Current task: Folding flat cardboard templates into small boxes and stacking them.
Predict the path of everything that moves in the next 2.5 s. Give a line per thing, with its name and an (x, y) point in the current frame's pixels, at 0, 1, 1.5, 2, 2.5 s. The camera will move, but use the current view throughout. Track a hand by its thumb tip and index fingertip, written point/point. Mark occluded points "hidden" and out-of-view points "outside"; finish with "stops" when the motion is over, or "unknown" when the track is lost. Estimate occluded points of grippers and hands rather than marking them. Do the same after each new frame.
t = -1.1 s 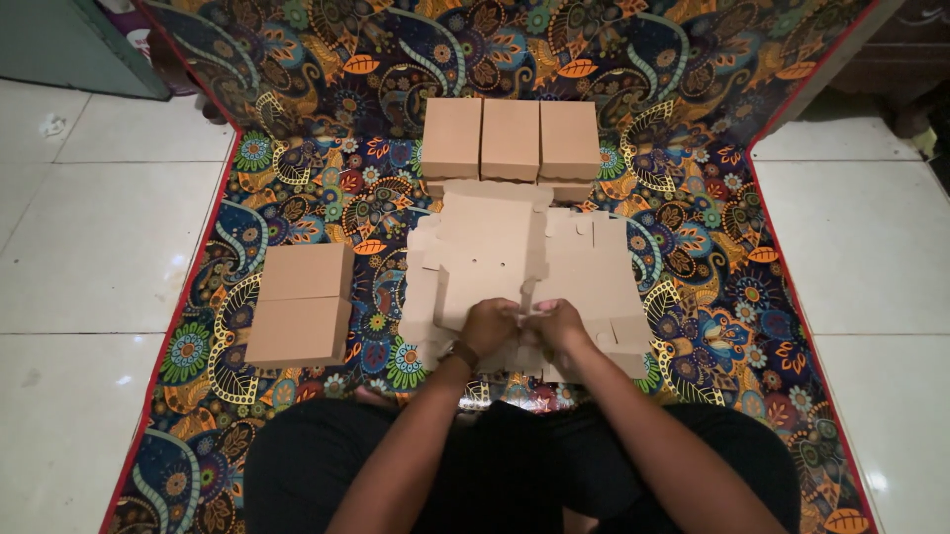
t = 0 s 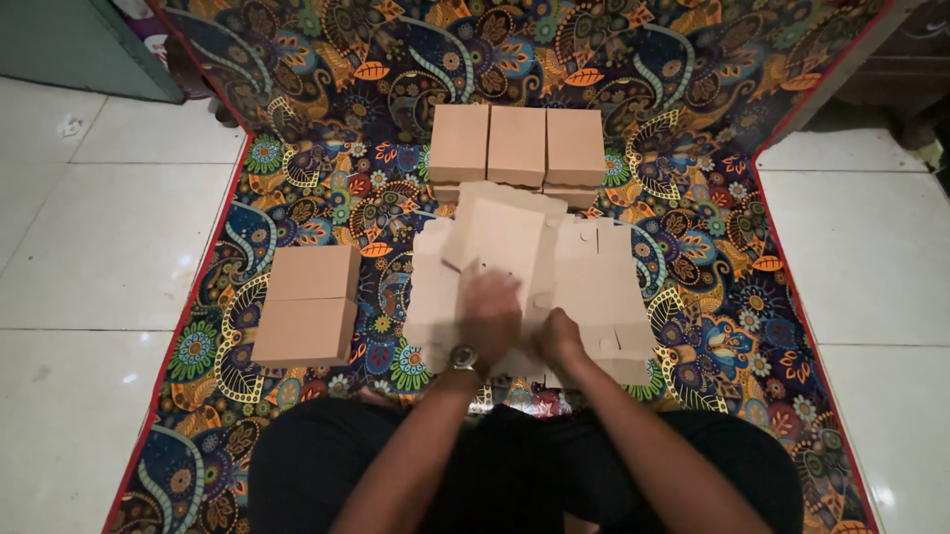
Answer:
flat brown cardboard box template: (499, 270) (538, 272) (590, 276) (614, 264) (562, 298)
left hand: (521, 293)/(518, 281) (548, 309)/(522, 288) (575, 356)/(570, 307) (556, 289)/(558, 266) (507, 303)/(507, 324)
right hand: (535, 337)/(541, 329) (552, 275)/(558, 274) (593, 253)/(605, 262) (591, 253)/(593, 248) (522, 302)/(521, 304)

